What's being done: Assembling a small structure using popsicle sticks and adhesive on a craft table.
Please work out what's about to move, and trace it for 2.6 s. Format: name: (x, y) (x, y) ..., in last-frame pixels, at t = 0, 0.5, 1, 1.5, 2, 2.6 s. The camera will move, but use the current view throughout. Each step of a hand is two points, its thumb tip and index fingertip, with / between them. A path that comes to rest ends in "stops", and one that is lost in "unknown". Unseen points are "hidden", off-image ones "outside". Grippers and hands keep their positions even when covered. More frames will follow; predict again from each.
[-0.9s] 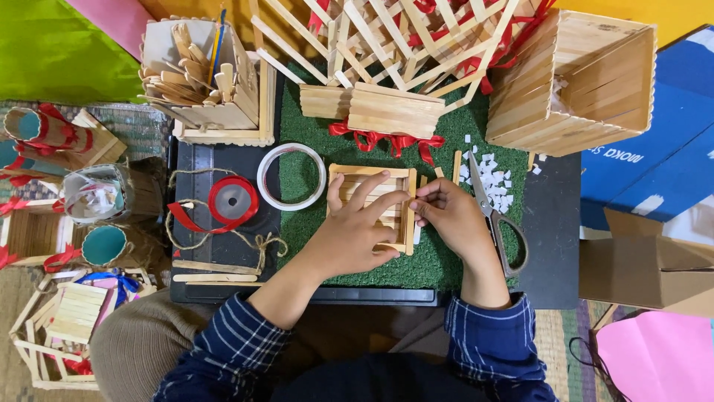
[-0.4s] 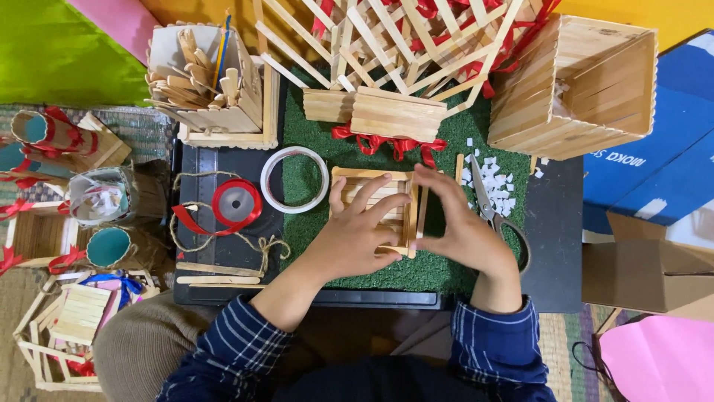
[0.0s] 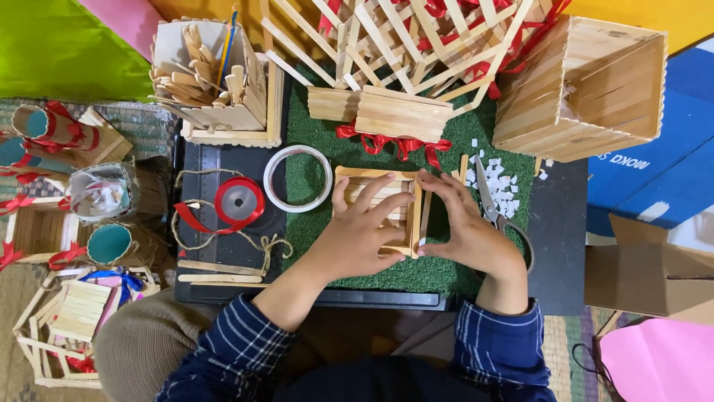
left hand: (403, 254)/(398, 238) (407, 250)/(403, 224) (408, 247)/(403, 222) (405, 242)/(407, 211) (403, 233)/(401, 211) (404, 258)/(398, 242)
right hand: (416, 252)/(421, 184) (421, 225)/(424, 187) (420, 225)/(424, 191) (431, 198)/(430, 179) (424, 216)/(430, 169) (417, 246)/(416, 179)

